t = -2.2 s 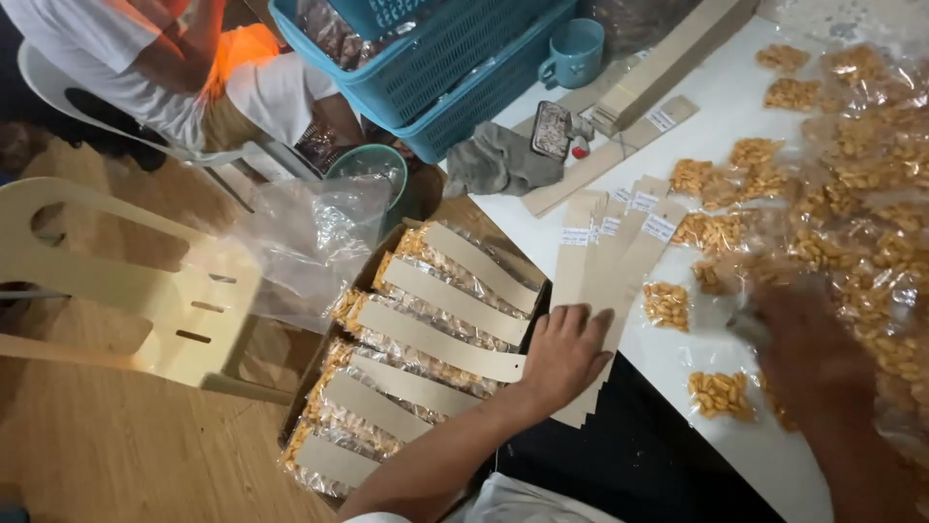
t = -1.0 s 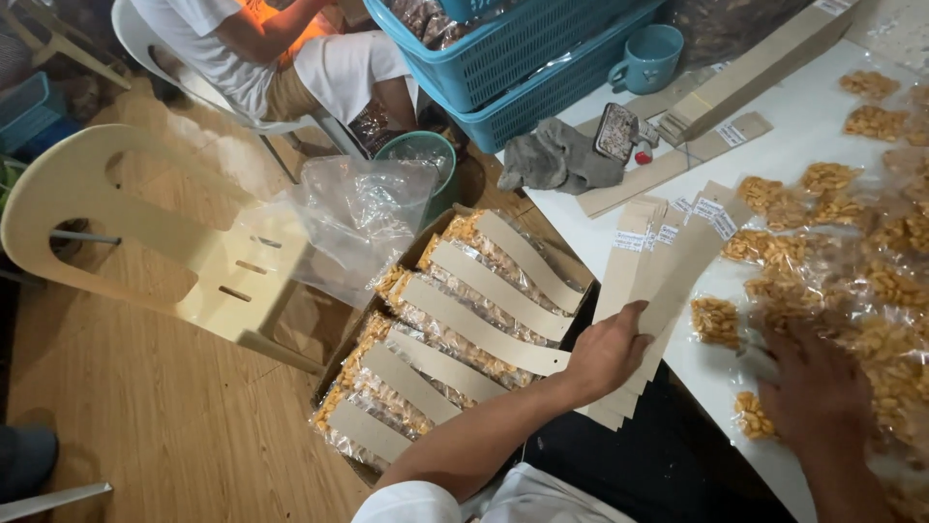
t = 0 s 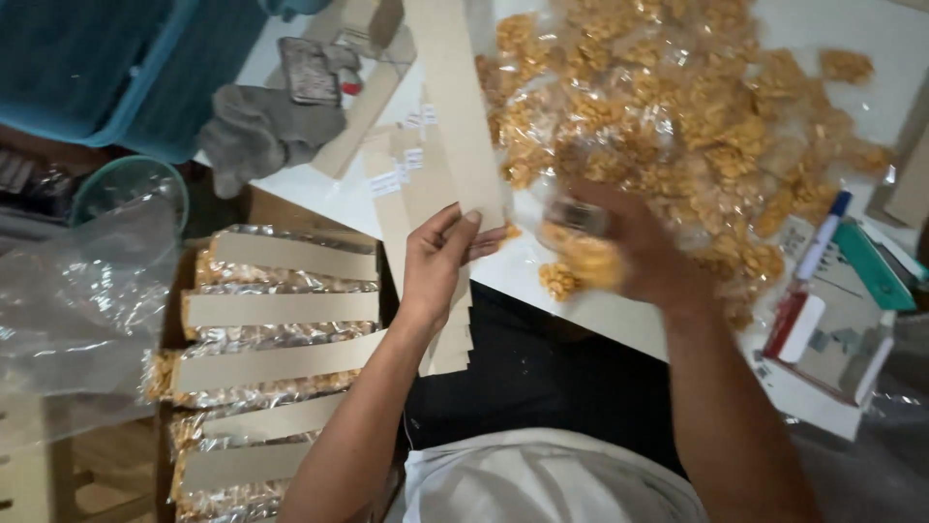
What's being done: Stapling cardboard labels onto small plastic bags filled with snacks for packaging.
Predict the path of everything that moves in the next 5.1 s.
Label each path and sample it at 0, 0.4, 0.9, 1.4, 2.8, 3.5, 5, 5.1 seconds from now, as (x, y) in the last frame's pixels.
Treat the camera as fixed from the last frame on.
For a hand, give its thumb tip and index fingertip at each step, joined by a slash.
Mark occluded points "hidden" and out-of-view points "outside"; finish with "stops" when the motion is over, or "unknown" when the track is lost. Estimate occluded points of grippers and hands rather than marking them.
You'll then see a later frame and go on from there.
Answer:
small beige stapler: (578, 218) (549, 205) (561, 181) (517, 204) (583, 229) (604, 162) (521, 196) (531, 179)
labeled cardboard strip: (457, 94) (496, 91) (476, 87) (539, 78) (509, 90) (527, 106) (466, 149) (469, 151)
small clear bag of orange snacks: (588, 259) (511, 249) (504, 247) hidden (532, 271) (531, 251) hidden hidden
left hand: (474, 219)/(482, 203) (507, 220)/(517, 200) (502, 212)/(513, 198) (503, 237)/(485, 223) (512, 205)/(531, 231) (515, 228)/(527, 241) (480, 221)/(498, 222) (475, 224)/(482, 250)
right hand: (542, 235)/(549, 215) (526, 213)/(536, 187) (521, 190)/(531, 160) (527, 127)/(517, 140) (548, 235)/(574, 222) (560, 159)/(563, 169) (481, 211)/(507, 211) (499, 186)/(516, 192)

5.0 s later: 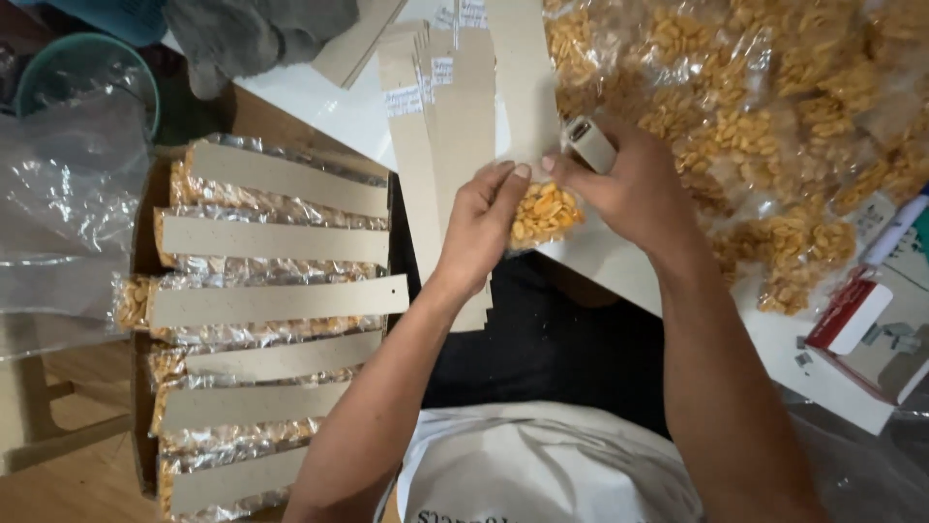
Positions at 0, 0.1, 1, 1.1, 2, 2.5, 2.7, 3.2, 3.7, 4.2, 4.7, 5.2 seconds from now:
small beige stapler: (588, 142) (605, 121) (689, 53) (688, 90) (698, 110) (721, 120) (721, 122) (713, 125) (711, 124) (711, 126) (706, 127) (702, 122)
labeled cardboard strip: (523, 73) (528, 75) (455, 58) (453, 55) outside (676, 48) (679, 42) outside outside (511, 31) (510, 24) (516, 34)
small clear bag of orange snacks: (544, 211) (545, 211) (527, 209) (527, 212) hidden hidden hidden (602, 219) (587, 225) (530, 209) stops
left hand: (534, 169)/(552, 171) (526, 172)/(529, 205) (495, 170)/(480, 159) (496, 169)/(495, 162) (596, 106)/(603, 88) (621, 140)/(623, 130) (619, 145)/(623, 136) (606, 148)/(608, 153) (580, 163)/(592, 166) (509, 141)/(515, 155) (509, 145)/(513, 166) (512, 177)/(510, 165)
right hand: (536, 156)/(564, 159) (562, 126)/(581, 137) (658, 59)/(682, 62) (664, 93)/(696, 74) (677, 109)/(698, 106) (697, 120)/(718, 123) (695, 117)/(715, 115) (695, 121)/(723, 116) (700, 120)/(721, 115) (693, 128)/(706, 128) (686, 132)/(701, 115) (678, 132)/(704, 111)

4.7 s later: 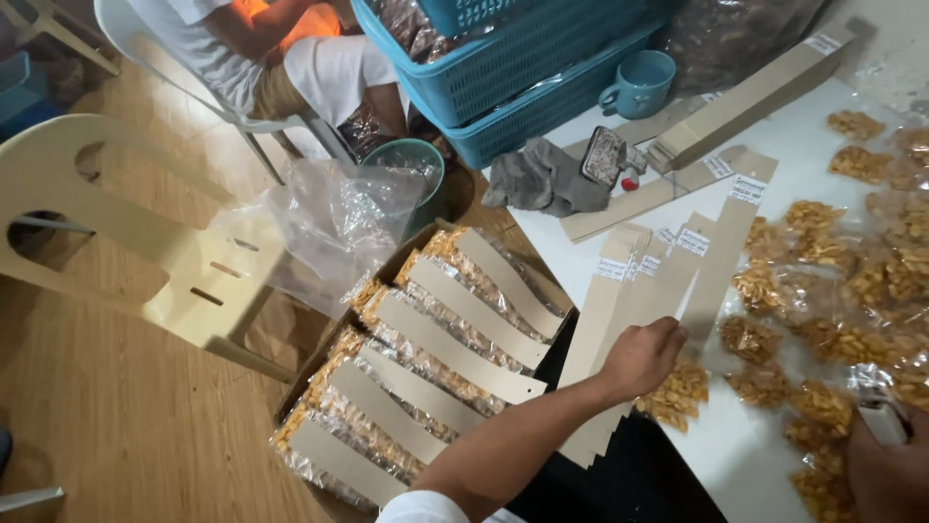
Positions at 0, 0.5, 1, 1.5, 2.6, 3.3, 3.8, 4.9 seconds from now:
small beige stapler: (883, 418) (878, 408) (838, 394) (793, 378) (680, 464) (766, 354) (772, 346) (768, 325)
labeled cardboard strip: (723, 254) (721, 261) (768, 275) (779, 282) (670, 248) (748, 294) (776, 307) (724, 279)
small clear bag of orange snacks: hidden hidden (697, 412) (704, 417) (672, 407) (694, 410) stops
small clear bag of orange snacks: (676, 386) (676, 388) (710, 394) hidden hidden hidden hidden hidden
small clear bag of orange snacks: hidden hidden (860, 430) (723, 387) (674, 355) hidden hidden hidden
small clear bag of orange snacks: hidden hidden (785, 379) hidden (734, 407) (717, 370) (727, 387) hidden
small clear bag of orange snacks: hidden hidden hidden hidden (746, 327) hidden hidden (701, 354)
left hand: (684, 330)/(677, 347) (669, 356)/(672, 346) (725, 347)/(711, 342) (734, 360)/(741, 372) (669, 326)/(648, 315) (696, 319)/(720, 353) (727, 372)/(738, 373) (714, 292)/(716, 316)
right hand: (857, 411)/(879, 405) (847, 403)/(883, 400) (843, 390)/(850, 399) (754, 360)/(778, 368) (706, 457)/(710, 430) (758, 360)/(761, 349) (831, 299)/(799, 344) (747, 333)/(747, 331)

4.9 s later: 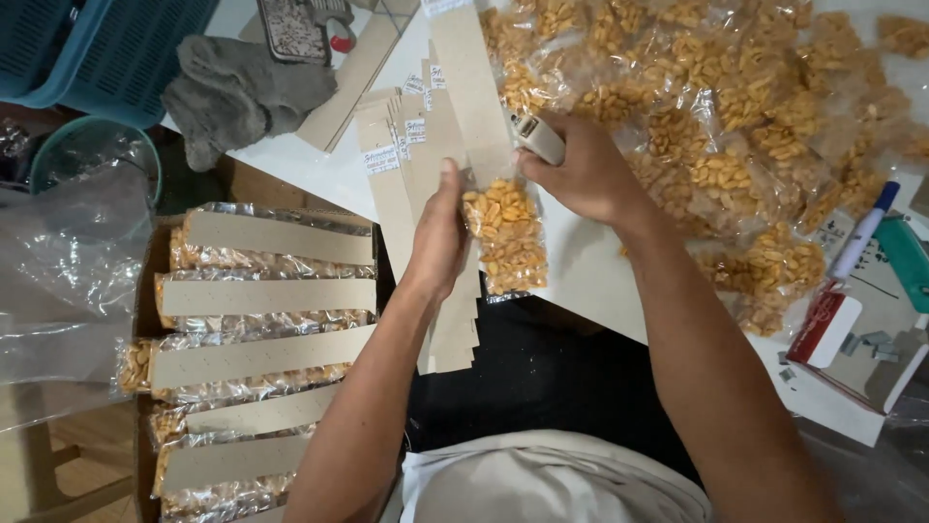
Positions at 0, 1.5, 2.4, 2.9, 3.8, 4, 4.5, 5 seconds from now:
small beige stapler: (539, 138) (614, 67) (660, 86) (557, 104) (537, 146) (583, 113) (555, 116) (558, 201)
labeled cardboard strip: (472, 116) (463, 116) (467, 119) (496, 115) (519, 121) (466, 127) (492, 124) (529, 119)
small clear bag of orange snacks: (515, 276) (525, 285) (526, 290) (528, 293) (543, 286) (544, 290) (542, 299) (555, 302)
small clear bag of orange snacks: hidden (530, 101) (549, 132) (519, 197) (529, 217) (505, 197) hidden hidden
small clear bag of orange snacks: hidden hidden hidden hidden hidden hidden (500, 190) (544, 215)
left hand: (454, 149)/(489, 160) (469, 164)/(463, 161) (473, 172)/(470, 163) (490, 164)/(509, 197) (513, 192)/(524, 186) (474, 169)/(490, 171) (454, 146)/(485, 156) (527, 190)/(528, 224)
right hand: (525, 159)/(526, 155) (590, 86)/(621, 58) (593, 100)/(595, 110) (525, 106)/(534, 121) (555, 61)/(538, 127) (586, 123)/(607, 101) (536, 133)/(546, 113) (562, 34)/(530, 100)

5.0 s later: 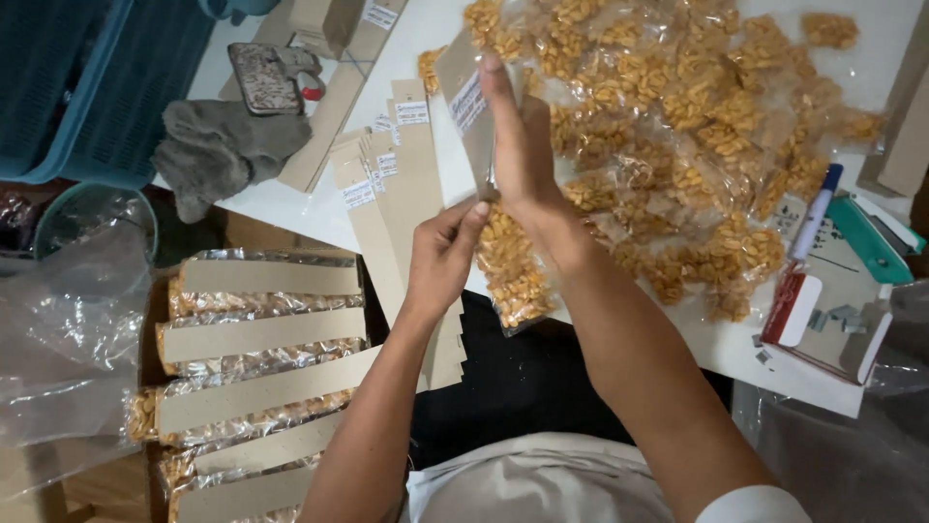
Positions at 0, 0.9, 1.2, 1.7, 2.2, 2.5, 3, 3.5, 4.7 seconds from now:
small beige stapler: (520, 214) (539, 328) (506, 298) (523, 138) (534, 116) (524, 99) (606, 80) (634, 99) (628, 109)
labeled cardboard strip: (476, 145) (448, 165) (446, 160) (439, 159) (470, 139) (470, 137) (500, 156) (487, 162) (538, 197)
small clear bag of orange snacks: (523, 308) (520, 313) (524, 309) (533, 303) (525, 302) (521, 303) (530, 311) (542, 321) (542, 338)
small clear bag of orange snacks: hidden hidden hidden hidden (522, 143) (492, 177) (515, 197) (494, 197) hidden
small clear bag of orange snacks: hidden hidden hidden hidden hidden hidden hidden (531, 172) (542, 220)
left hand: (484, 208)/(491, 239) (441, 176)/(426, 163) (439, 176)/(427, 162) (440, 176)/(423, 164) (452, 153)/(478, 149) (463, 146)/(487, 171) (484, 170)/(504, 177) (466, 156)/(464, 145) (516, 201)/(535, 209)
right hand: (489, 72)/(475, 128) (541, 327)/(540, 300) (519, 288)/(515, 273) (548, 125)/(538, 114) (510, 147)/(496, 135) (493, 110)/(507, 111) (561, 69)/(559, 92) (564, 128)/(572, 131) (598, 98)/(582, 111)

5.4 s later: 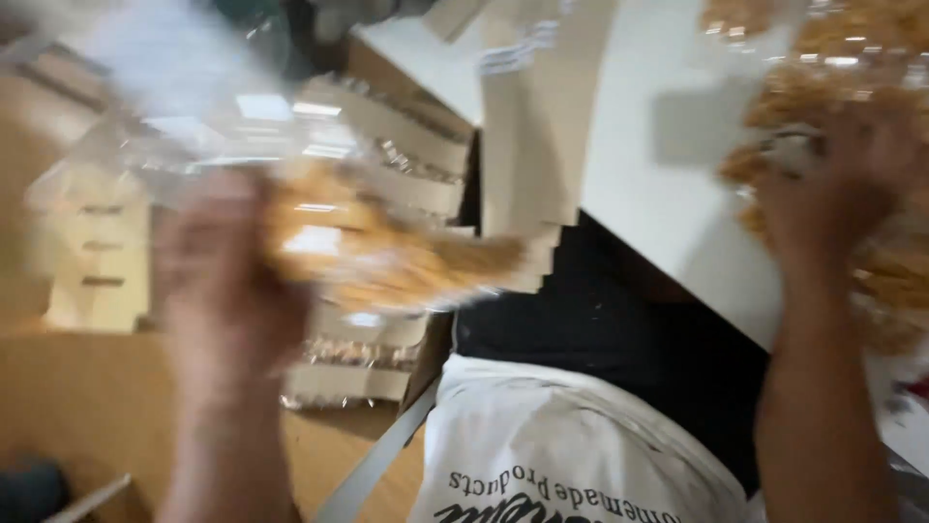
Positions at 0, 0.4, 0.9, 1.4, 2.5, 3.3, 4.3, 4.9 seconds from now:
small beige stapler: (791, 150) (798, 156) (843, 77) (666, 3) outside (644, 251) (670, 179) (746, 123)
labeled cardboard strip: (276, 196) (334, 274) (332, 284) stops
labeled cardboard strip: (573, 102) (573, 102) (573, 102) (573, 102) (573, 102) (573, 102) outside outside
small clear bag of orange snacks: hidden hidden outside outside (633, 78) stops
small clear bag of orange snacks: hidden hidden hidden hidden (697, 131) (662, 179) (603, 216) (632, 190)
left hand: (245, 249)/(256, 181) (378, 306)/(381, 268) (454, 229)/(459, 212) (620, 89)/(609, 27) (627, 86)/(613, 19) (572, 209)/(562, 142) (587, 167)/(615, 159) (641, 144)/(661, 133)
right hand: (756, 165)/(826, 113) (756, 165)/(806, 125) (822, 83)/(851, 47) (677, 23)/outside (715, 8)/outside (667, 228)/(660, 218) (654, 205)/(661, 160) (683, 124)/(717, 72)

